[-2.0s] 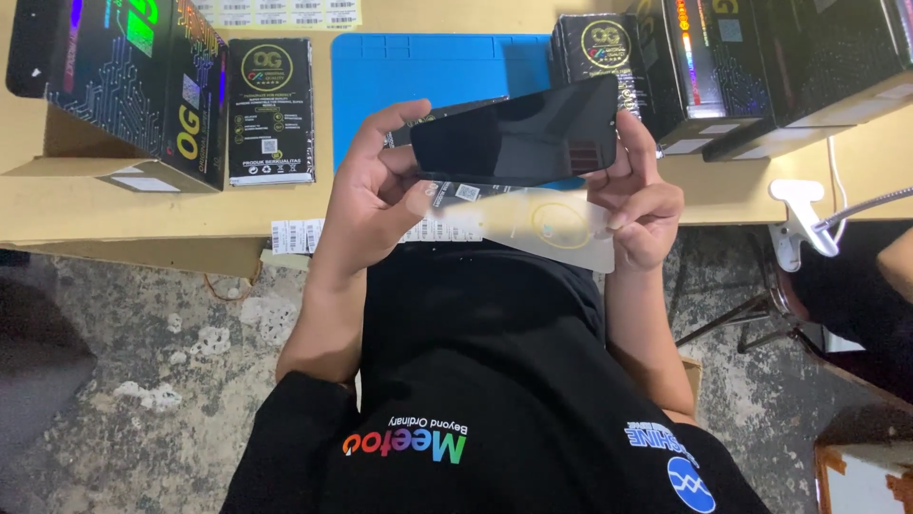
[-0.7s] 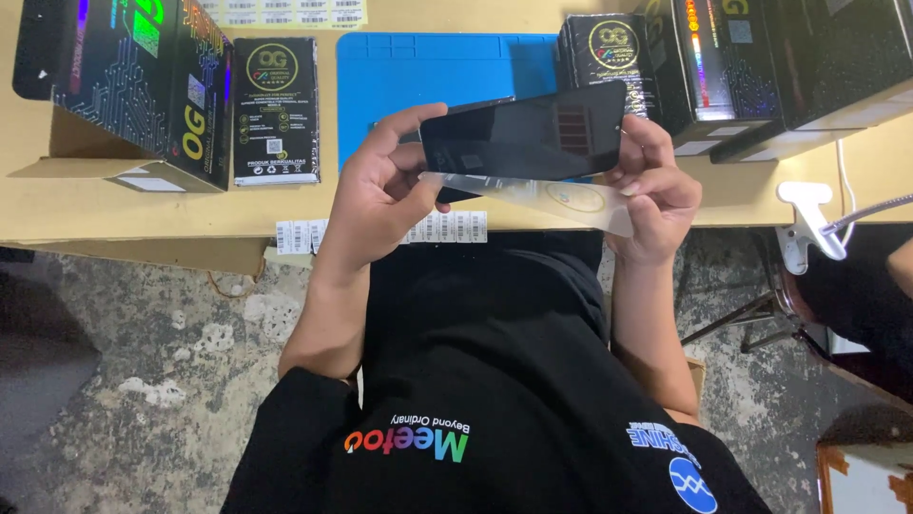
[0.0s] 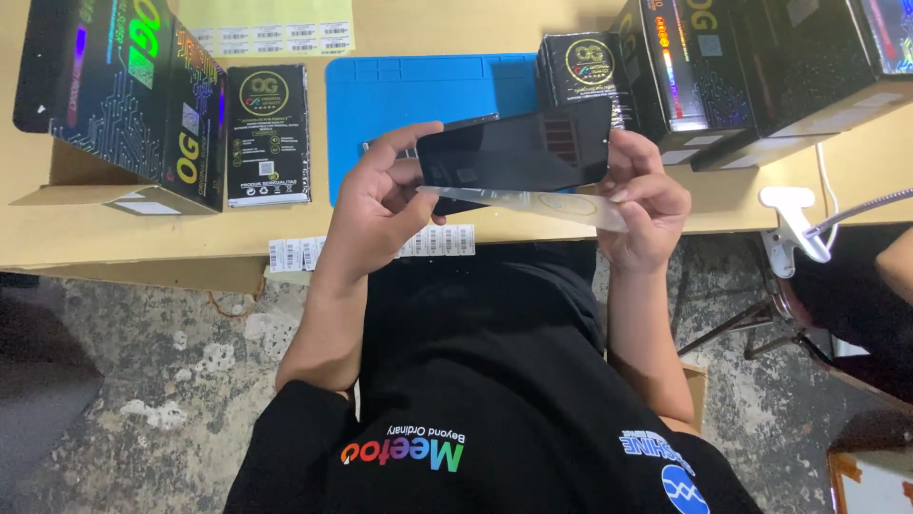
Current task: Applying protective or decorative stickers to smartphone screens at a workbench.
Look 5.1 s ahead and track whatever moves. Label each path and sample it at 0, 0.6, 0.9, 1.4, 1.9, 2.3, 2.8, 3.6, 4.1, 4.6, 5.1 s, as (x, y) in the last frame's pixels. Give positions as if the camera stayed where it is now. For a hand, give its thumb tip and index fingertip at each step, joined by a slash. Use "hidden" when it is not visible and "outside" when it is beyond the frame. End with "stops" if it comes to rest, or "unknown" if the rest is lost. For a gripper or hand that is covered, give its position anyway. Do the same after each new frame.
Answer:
phone screen panel: (514, 151) (515, 171) (517, 171) (508, 184) (511, 190) (522, 198) (524, 198) (514, 208) (506, 172) (526, 123) (543, 150)
clear film with gold OG logo: (521, 204) (515, 171) (517, 171) (508, 184) (511, 190) (523, 189) (526, 180) (536, 194) (509, 169) (526, 123) (543, 150)
left hand: (435, 198)/(438, 131) (436, 200)/(450, 152) (435, 200)/(450, 157) (423, 201)/(444, 158) (424, 175)/(451, 165) (437, 180)/(462, 178) (443, 180)/(465, 172) (447, 189)/(469, 178) (432, 171)/(454, 156) (474, 193)/(469, 163) (483, 218)/(482, 186)
right hand: (614, 204)/(617, 205) (625, 186)/(637, 170) (616, 187)/(626, 183) (598, 195)/(602, 201) (607, 194)/(603, 201) (621, 171)/(613, 176) (627, 167)/(623, 171) (633, 177)/(625, 188) (613, 173)/(614, 185) (507, 277)/(494, 195) (582, 227)/(579, 144)

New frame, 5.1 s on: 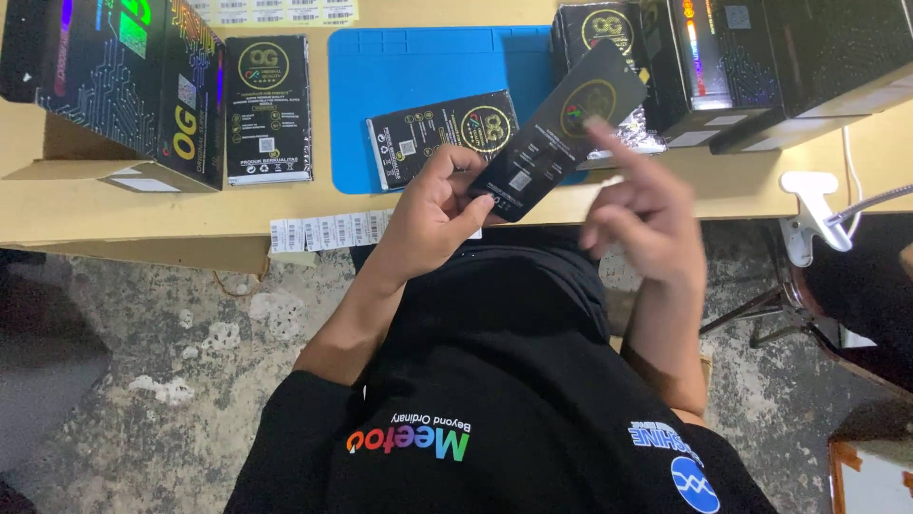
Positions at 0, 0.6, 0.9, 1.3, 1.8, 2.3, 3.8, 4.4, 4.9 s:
phone screen panel: (556, 131) (514, 89) (522, 96) (535, 115) (541, 124) (554, 136) (511, 108) (515, 108) (507, 110)
clear film with gold OG logo: (556, 131) (514, 89) (522, 96) (535, 115) (541, 124) (554, 136) (511, 108) (515, 108) (507, 110)
left hand: (492, 203)/(491, 170) (496, 188)/(479, 145) (505, 193)/(494, 156) (516, 207)/(509, 169) (520, 214)/(514, 177) (524, 221)/(520, 183) (519, 204)/(505, 173) (527, 207)/(511, 173) (519, 204)/(504, 168)
right hand: (595, 214)/(594, 126) (517, 219)/(511, 154) (516, 197)/(519, 157) (537, 183)/(526, 178) (563, 170)/(531, 188) (560, 176)/(551, 165) (540, 181)/(531, 175) (540, 185)/(532, 174) (607, 155)/(530, 156)

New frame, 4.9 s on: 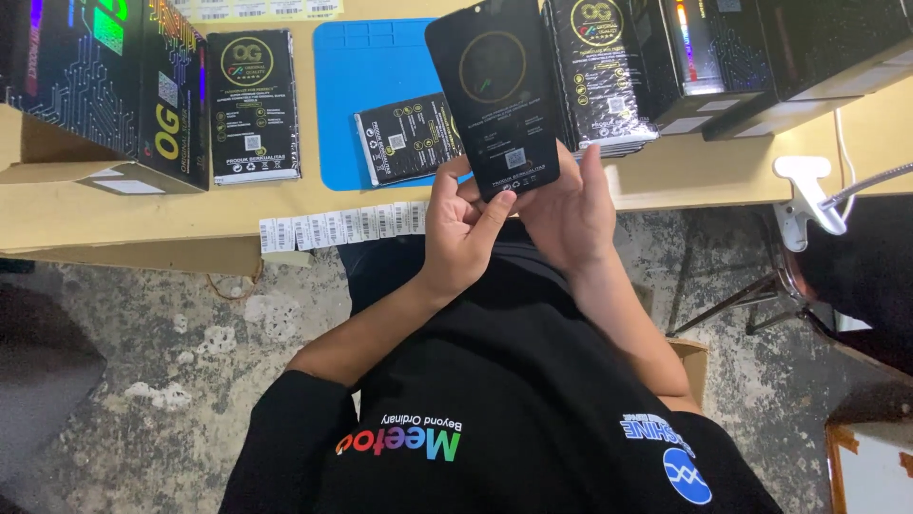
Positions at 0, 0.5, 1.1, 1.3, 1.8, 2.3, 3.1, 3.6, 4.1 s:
phone screen panel: (496, 97) (567, 147) (515, 184) (513, 183) (531, 171) (558, 141) (559, 106) (518, 80) (496, 73)
clear film with gold OG logo: (496, 97) (567, 147) (515, 184) (513, 183) (531, 171) (558, 141) (559, 106) (518, 80) (496, 73)
left hand: (511, 194)/(495, 158) (525, 230)/(523, 194) (494, 148)/(503, 107) (487, 143)/(499, 111) (443, 117)/(494, 78) (528, 168)/(532, 136) (510, 160)/(496, 94) (497, 134)/(486, 107) (483, 137)/(466, 109)
right hand: (599, 140)/(521, 144) (564, 180)/(555, 169) (517, 213)/(504, 195) (519, 209)/(506, 192) (538, 202)/(525, 188) (555, 177)/(547, 158) (553, 146)/(550, 129) (528, 85)/(520, 74) (510, 78)/(495, 66)

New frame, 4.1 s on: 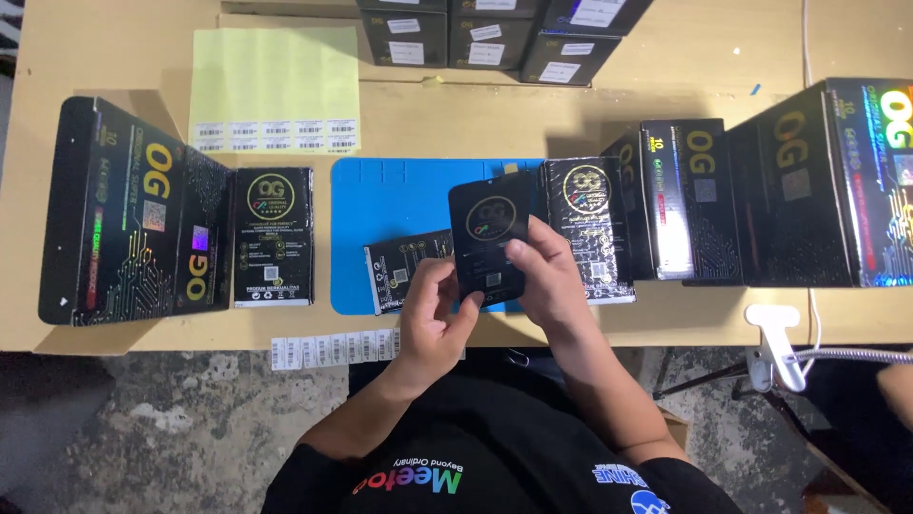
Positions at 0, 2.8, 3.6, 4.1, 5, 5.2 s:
phone screen panel: (494, 238) (435, 265) (362, 281) (378, 306) (489, 331) (487, 336)
clear film with gold OG logo: (494, 238) (435, 265) hidden hidden hidden hidden
small white barcode sticker: hidden hidden hidden (493, 315) (475, 358) (473, 358)
left hand: (478, 293)/(464, 271) (436, 330)/(408, 276) (374, 363)/(374, 234) (407, 365)/(416, 268) (478, 376)/(493, 380) (480, 381)/(496, 389)
right hand: (506, 245)/(493, 228) outside (503, 380)/(475, 339) (543, 355)/(499, 332) (462, 354)/(507, 382) (458, 353)/(504, 384)

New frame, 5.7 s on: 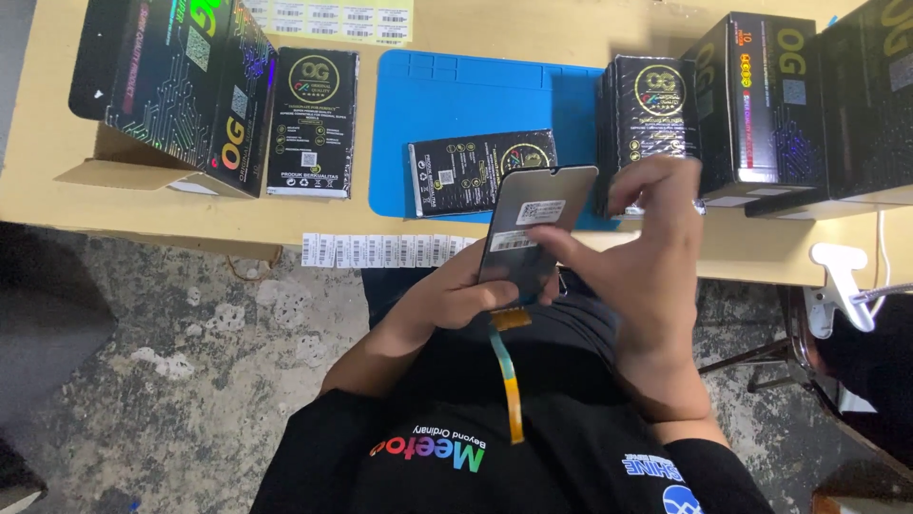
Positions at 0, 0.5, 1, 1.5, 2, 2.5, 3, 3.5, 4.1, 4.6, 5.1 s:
phone screen panel: (532, 236) (526, 236) (482, 150) (611, 194) (653, 205) (703, 205) (714, 201) (728, 219) (709, 231) hidden hidden
clear film with gold OG logo: hidden hidden hidden (611, 194) (653, 205) (703, 205) (714, 201) (728, 219) (709, 231) hidden hidden
black OG bubble pouch: (478, 173) (478, 173) (478, 173) (478, 173) (491, 175) (512, 207) (522, 217) (585, 221) (620, 237) (624, 235) (617, 141)
small white barcode sticker: (514, 240) (510, 234) (477, 168) hidden hidden hidden hidden hidden hidden hidden hidden
left hand: (520, 286)/(552, 282) (508, 289)/(543, 295) (506, 217)/(504, 152) (581, 249)/(590, 154) (485, 224)/(468, 145) (483, 247)/(503, 168) (484, 234)/(519, 181) (537, 266)/(559, 173) (572, 284)/(590, 187) (573, 285)/(589, 183) (578, 220)/(548, 128)
right hand: (534, 229)/(617, 200) (537, 232)/(672, 116) (604, 294)/(558, 211) (582, 237)/(579, 201) (640, 249)/(641, 229) (692, 241)/(698, 217) (695, 236)/(706, 209) (714, 256)/(733, 216) (706, 285)/(711, 220) (693, 280)/(711, 208) (584, 250)/(589, 221)

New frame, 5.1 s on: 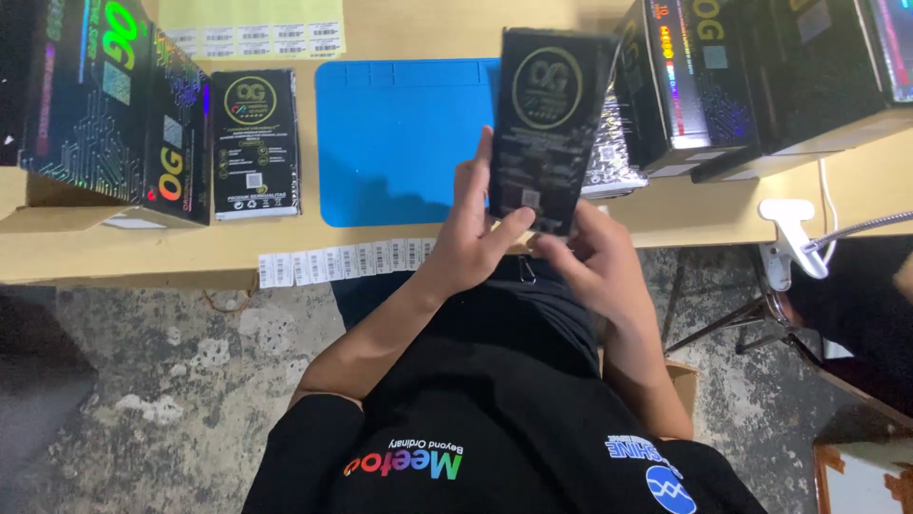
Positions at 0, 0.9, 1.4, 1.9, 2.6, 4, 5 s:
black OG bubble pouch: (548, 131) (589, 117) stops
black OG bubble pouch: (255, 143) (255, 143) (255, 143) (263, 142) (345, 183) (472, 235) (415, 192)
left hand: (527, 212)/(485, 126) (566, 224)/(583, 181) (502, 234)/(516, 204) (329, 199)/(293, 162) (360, 220)/(320, 148) (452, 262)/(490, 201) (456, 233)/(484, 185)
right hand: (538, 241)/(540, 211) (634, 192)/(639, 156) (619, 201)/(627, 159) (544, 255)/(533, 252) (522, 263)/(510, 255) (599, 247)/(610, 264) (644, 205)/(635, 239)

